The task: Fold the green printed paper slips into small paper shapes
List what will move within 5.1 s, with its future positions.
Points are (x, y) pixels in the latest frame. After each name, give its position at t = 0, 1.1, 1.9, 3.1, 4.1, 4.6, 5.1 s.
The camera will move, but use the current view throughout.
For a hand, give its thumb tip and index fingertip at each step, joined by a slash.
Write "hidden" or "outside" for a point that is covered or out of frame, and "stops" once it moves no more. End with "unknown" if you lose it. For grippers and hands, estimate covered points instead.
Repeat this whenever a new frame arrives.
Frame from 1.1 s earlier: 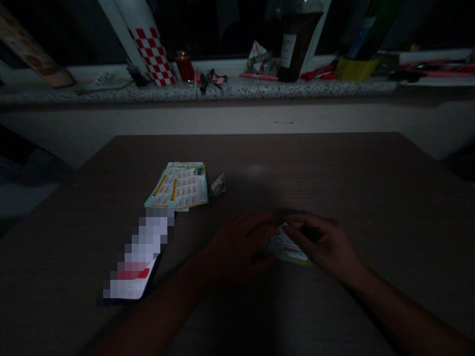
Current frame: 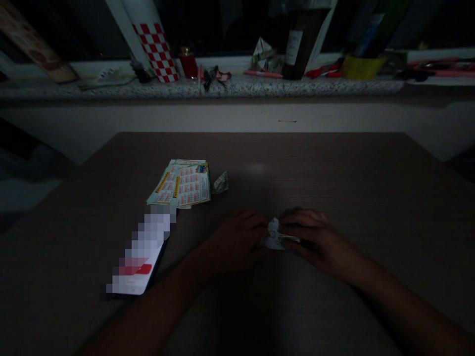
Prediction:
left hand: (270, 253)/(271, 240) (267, 234)/(262, 235) (268, 232)/(263, 231) (269, 233)/(262, 233) (259, 236)/(244, 236) (258, 237)/(261, 231) (279, 235)/(275, 237)
right hand: (287, 246)/(276, 236) (286, 235)/(278, 231) (281, 237)/(275, 229) (296, 236)/(281, 228) (294, 238)/(280, 226) (288, 236)/(276, 217) (284, 233)/(281, 223)

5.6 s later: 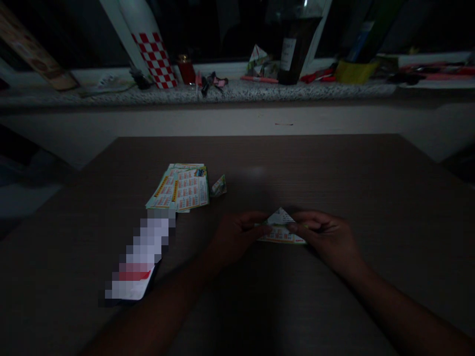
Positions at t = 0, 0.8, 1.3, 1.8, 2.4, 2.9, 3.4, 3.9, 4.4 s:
green printed paper slip folded into a triangular hat: (281, 228) (268, 231) (270, 234) (271, 237) (271, 234) (271, 238) (275, 244) (278, 237) (289, 232)
left hand: (272, 230)/(272, 218) (272, 232)/(272, 229) (275, 233)/(274, 232) (277, 237)/(276, 235) (273, 233)/(273, 230) (277, 238)/(274, 235) (281, 245)/(277, 241) (278, 240)/(279, 232) (269, 229)/(264, 214)
right hand: (288, 226)/(288, 220) (290, 230)/(286, 224) (287, 233)/(284, 235) (290, 235)/(294, 247) (300, 227)/(315, 261) (290, 233)/(292, 244) (288, 238)/(307, 258) (289, 236)/(290, 244) (288, 233)/(284, 235)

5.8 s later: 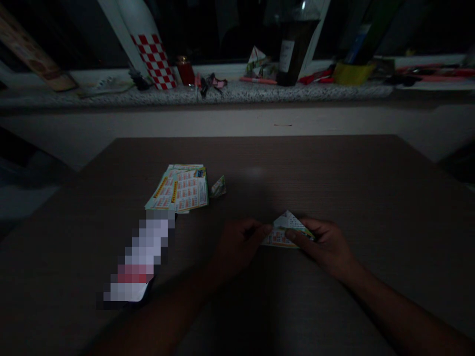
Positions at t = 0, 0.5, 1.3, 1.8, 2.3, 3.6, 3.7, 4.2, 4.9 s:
green printed paper slip folded into a triangular hat: (286, 231) (288, 232) (290, 242) (288, 246) (282, 239) (275, 239) stops
left hand: (270, 227)/(266, 241) (270, 229)/(261, 245) (268, 229)/(257, 247) (277, 242)/(269, 256) (256, 227)/(258, 230) (272, 256)/(270, 238) (272, 257)/(269, 239) (271, 255)/(272, 244) (273, 253)/(274, 250)
right hand: (286, 233)/(282, 235) (287, 234)/(282, 235) (300, 224)/(287, 213) (300, 234)/(295, 235) (287, 226)/(280, 222) (296, 243)/(285, 233) (295, 252)/(286, 241) (289, 252)/(279, 248) (285, 254)/(276, 249)

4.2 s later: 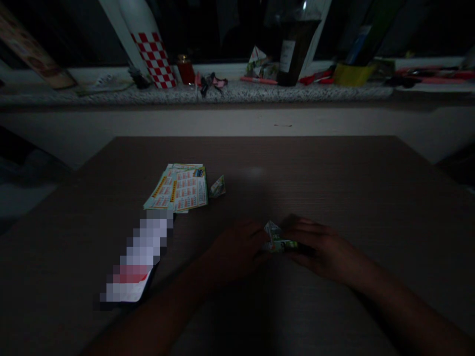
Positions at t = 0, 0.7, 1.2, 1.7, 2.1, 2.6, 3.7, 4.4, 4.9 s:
left hand: (270, 256)/(271, 244) (272, 253)/(273, 250) (268, 249)/(275, 245) (265, 245)/(271, 237) (264, 239)/(270, 232) (263, 238)/(268, 230) (259, 243)/(262, 234) (249, 240)/(247, 236) (274, 261)/(279, 249)
right hand: (288, 253)/(278, 248) (284, 254)/(275, 250) (287, 248)/(272, 246) (285, 244)/(275, 244) (284, 239)/(275, 240) (282, 238)/(268, 232) stops

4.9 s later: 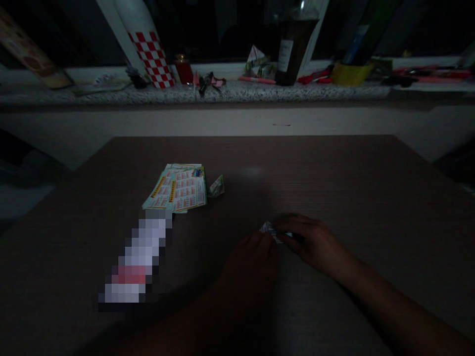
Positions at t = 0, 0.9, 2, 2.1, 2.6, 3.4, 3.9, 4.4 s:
green printed paper slip folded into a triangular hat: (269, 232) (263, 224) (263, 224) (263, 224) (263, 224) (262, 225) (261, 225) (256, 223)
left hand: (273, 260)/(278, 248) (265, 253)/(269, 241) (285, 265)/(283, 232) (284, 266)/(283, 231) (277, 267)/(279, 232) (258, 259)/(264, 237) (239, 249)/(246, 244) (238, 243)/(242, 244)
right hand: (281, 236)/(269, 230) (276, 230)/(269, 225) (281, 223)/(271, 219) (281, 225)/(271, 219) (281, 228)/(272, 218) (284, 229)/(272, 218) (283, 229)/(273, 219) (280, 226)/(273, 215)

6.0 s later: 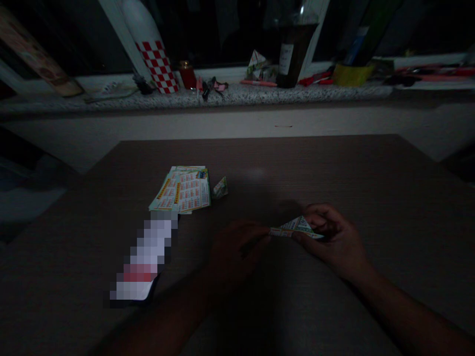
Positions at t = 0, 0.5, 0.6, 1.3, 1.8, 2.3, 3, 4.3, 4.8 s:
green printed paper slip folded into a triangular hat: (296, 228) (296, 232) (295, 232) (289, 239) (289, 238) (289, 238) (292, 234) (272, 235) (272, 242)
left hand: (267, 238)/(270, 234) (275, 240)/(273, 243) (274, 240)/(274, 244) (273, 246)/(258, 265) (274, 249)/(257, 265) (276, 251)/(261, 267) (267, 241)/(266, 247) (274, 240)/(278, 242) (277, 246)/(280, 252)
right hand: (294, 233)/(303, 217) (295, 238)/(302, 225) (294, 237)/(301, 226) (287, 246)/(295, 230) (288, 244)/(292, 225) (287, 247)/(289, 222) (291, 237)/(297, 220) (289, 237)/(285, 227) (290, 240)/(288, 247)

